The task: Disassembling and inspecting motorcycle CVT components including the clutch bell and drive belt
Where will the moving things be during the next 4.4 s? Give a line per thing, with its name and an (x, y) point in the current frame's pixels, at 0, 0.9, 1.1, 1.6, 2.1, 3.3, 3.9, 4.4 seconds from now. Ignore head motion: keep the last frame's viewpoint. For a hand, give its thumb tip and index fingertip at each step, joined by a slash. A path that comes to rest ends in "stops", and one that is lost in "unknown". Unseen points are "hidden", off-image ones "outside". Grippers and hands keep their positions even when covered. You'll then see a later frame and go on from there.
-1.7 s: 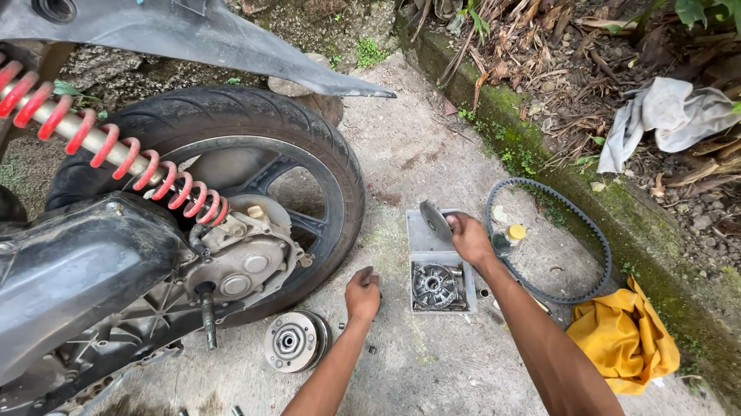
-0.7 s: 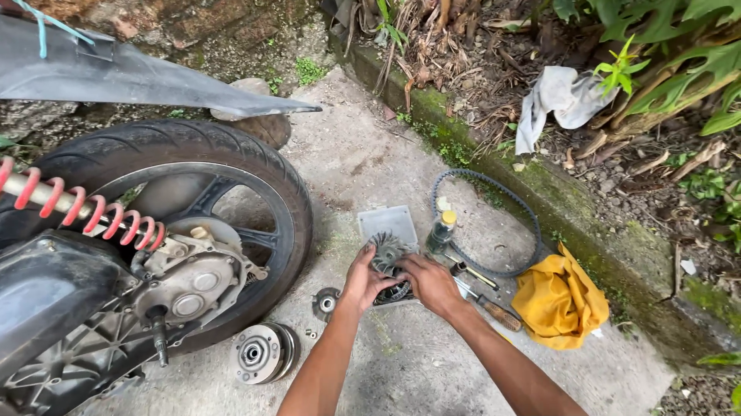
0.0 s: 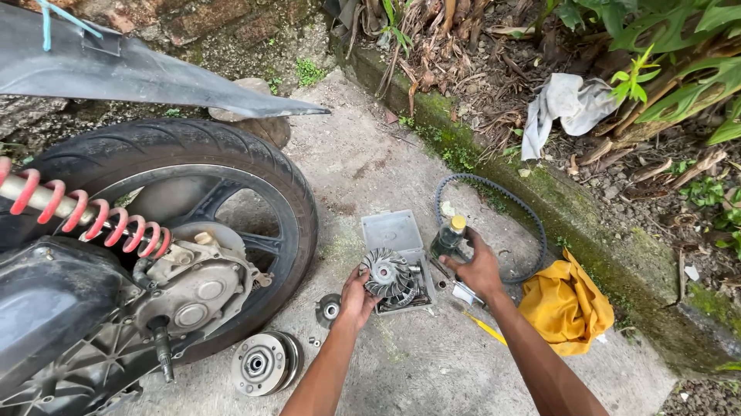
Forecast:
plastic bottle with yellow cap: (448, 239) (444, 253) (439, 254) (441, 251) (442, 255) (465, 233) (452, 229) (447, 220)
left hand: (364, 272)/(365, 263) (365, 267)/(366, 257) (371, 265)/(371, 255) (368, 267)/(370, 257) (371, 269)/(370, 257) (371, 267)/(368, 252) (375, 274)/(372, 254) (379, 278)/(376, 258)
right hand: (441, 260)/(465, 231) (457, 273)/(450, 236) (460, 258)/(449, 236) (468, 258)/(462, 239) (472, 265)/(463, 241) (467, 256)/(478, 225) (461, 236)/(475, 211) (451, 213)/(458, 204)

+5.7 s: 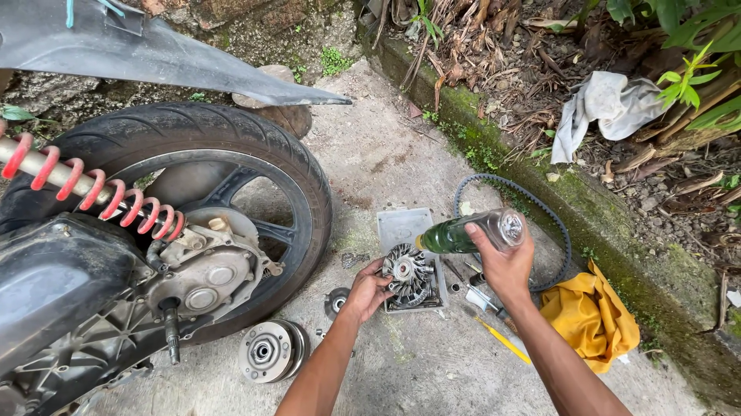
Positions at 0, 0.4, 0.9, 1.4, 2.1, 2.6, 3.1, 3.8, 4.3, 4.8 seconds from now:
finned metal drive face pulley: (405, 269) (409, 273) (409, 270) (403, 259) (397, 248) (392, 250) (395, 257) (397, 261) (397, 264) (399, 267)
plastic bottle with yellow cap: (470, 233) (474, 232) (471, 235) (468, 244) (468, 253) (470, 256) (486, 246) (487, 248) (483, 249) (490, 244)
left hand: (389, 279)/(389, 257) (390, 276)/(392, 260) (386, 263)/(393, 260) (379, 258)/(386, 253) (375, 254)/(378, 243) (373, 256)/(370, 245) (368, 258)/(375, 254) (371, 257)/(380, 256) (369, 254)/(381, 259) (366, 250)/(390, 257)
right hand: (468, 228)/(490, 212) (469, 226)/(492, 213) (469, 228)/(490, 212) (460, 239)/(482, 224) (451, 250)/(475, 240) (458, 250)/(482, 238) (476, 241)/(503, 228) (475, 245)/(502, 237) (470, 245)/(497, 237) (491, 231)/(506, 224)

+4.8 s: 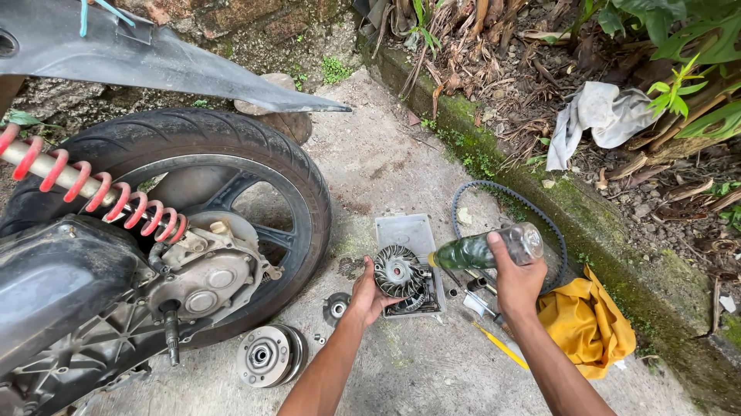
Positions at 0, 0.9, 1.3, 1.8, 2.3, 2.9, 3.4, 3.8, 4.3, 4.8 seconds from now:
left hand: (364, 254)/(388, 262) (375, 261)/(391, 269) (380, 261)/(393, 268) (387, 263)/(394, 267) (386, 270)/(393, 261) (389, 263)/(386, 255) (395, 249)/(386, 264) (415, 276)/(383, 257) (407, 288)/(401, 271) (404, 294)/(407, 280)
right hand: (487, 235)/(502, 229) (475, 240)/(495, 228) (473, 236)/(493, 221) (473, 239)/(496, 223) (470, 246)/(492, 228) (469, 247)/(489, 229) (468, 246)/(491, 242) (467, 244)/(488, 240) (471, 249)/(493, 240) (483, 239)/(505, 230)

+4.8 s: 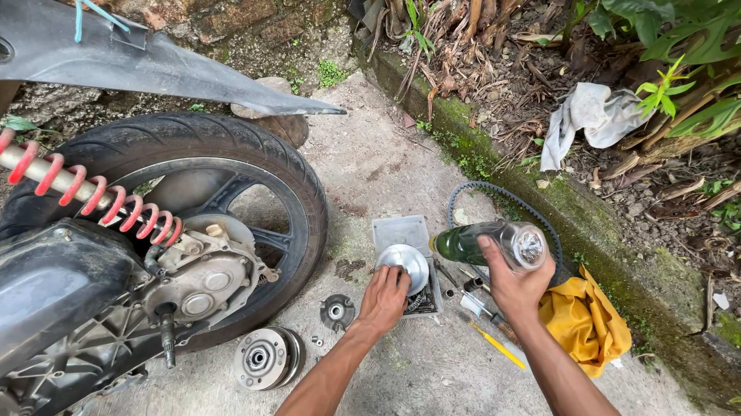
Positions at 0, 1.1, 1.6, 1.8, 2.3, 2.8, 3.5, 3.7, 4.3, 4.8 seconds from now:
plastic bottle with yellow cap: (487, 245) (477, 254) (473, 257) (472, 256) (473, 260) (478, 254) (484, 246) (490, 242) (474, 245) (482, 243)
left hand: (402, 294)/(404, 280) (415, 289)/(392, 270) (417, 285)/(390, 268) (417, 287)/(392, 269) (404, 254)/(383, 268) (398, 251)/(392, 268) (389, 269)/(388, 272) (386, 271)/(385, 273) (378, 270)/(374, 270) (377, 269)/(376, 272)
right hand: (478, 238)/(499, 229) (464, 249)/(486, 245) (458, 253)/(480, 250) (456, 250)/(478, 247) (462, 254)/(481, 250) (472, 248)/(490, 241) (480, 237)/(503, 226) (485, 232)/(509, 223) (468, 236)/(489, 226) (472, 235)/(494, 227)

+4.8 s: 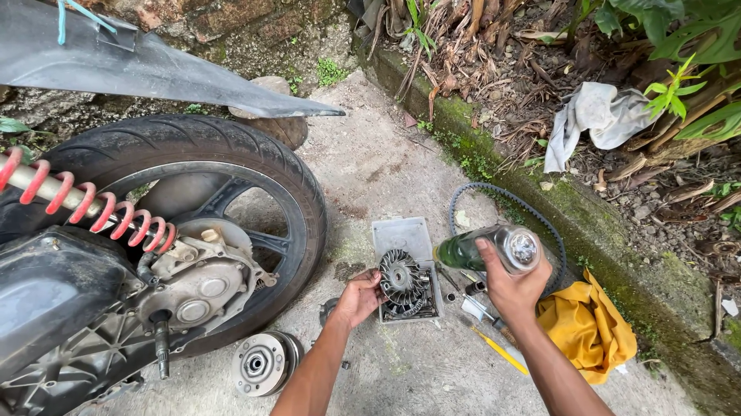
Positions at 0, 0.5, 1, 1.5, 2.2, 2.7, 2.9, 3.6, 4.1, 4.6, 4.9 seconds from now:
finned metal drive face pulley: (399, 276) (400, 277) (394, 269) (388, 271) (390, 277) (378, 278) (384, 277) (387, 282) (383, 285) (382, 284) (378, 284)
plastic bottle with yellow cap: (487, 250) (487, 251) (515, 238) (511, 236) (516, 244) stops
yellow-handled brush: (498, 348) (498, 348) (498, 348) (498, 348) (498, 348) (483, 351) (467, 311) (422, 283) (423, 285) (425, 282) (431, 281)
left hand: (379, 272)/(378, 274) (377, 262)/(384, 270) (368, 254)/(386, 262) (358, 256)/(378, 259) (362, 264)/(383, 264) (355, 263)/(374, 263) (360, 261)/(382, 266) (368, 257)/(385, 269) (365, 260)/(381, 275) stops
right hand: (477, 241)/(500, 233) (479, 242)/(501, 233) (546, 220)/(546, 230) (524, 236)/(502, 239) (481, 318)/(485, 320) (470, 316)/(476, 312) (457, 303)/(455, 300) (433, 285)/(427, 281) (436, 288)/(430, 284) (437, 285)/(430, 281) (443, 286)/(438, 281)

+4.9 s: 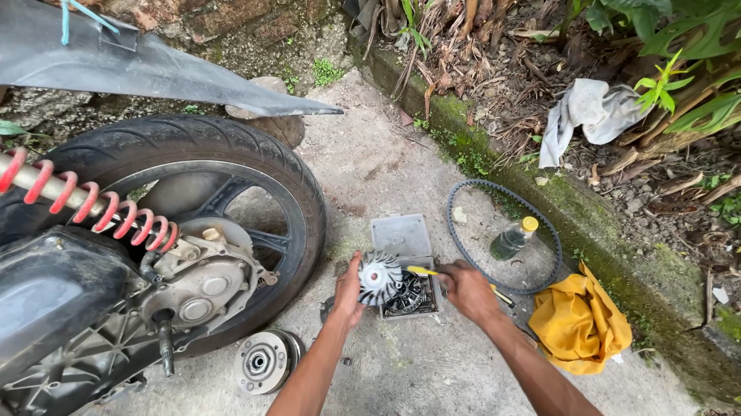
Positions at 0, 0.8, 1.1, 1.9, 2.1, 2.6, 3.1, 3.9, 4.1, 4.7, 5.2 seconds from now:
finned metal drive face pulley: (376, 277) (360, 273) stops
plastic bottle with yellow cap: (513, 238) (513, 238) (513, 238) (513, 238) (513, 238) (513, 238) (513, 238) (513, 238) (513, 238) (507, 226) (473, 262)
yellow-handled brush: (428, 273) (408, 271) (412, 267) (436, 228) (435, 224) (420, 275) (444, 225) (473, 224) (573, 244) (522, 217) (445, 250)
variator pulley with dark roller slots: (403, 294) (397, 287) (398, 286) (405, 231) (405, 232) (399, 263) (412, 226) (400, 230) stops
left hand: (360, 251)/(376, 267) (332, 261)/(349, 266) stops
right hand: (441, 278)/(436, 273) (408, 292)/(418, 279) (408, 290)/(414, 279) (417, 242)/(427, 251) (421, 241)/(433, 233) (431, 276)/(423, 263) (425, 231)/(435, 243) (455, 229)/(462, 242) (535, 227)/(571, 229) (486, 239)/(515, 236) (479, 280)/(472, 256)

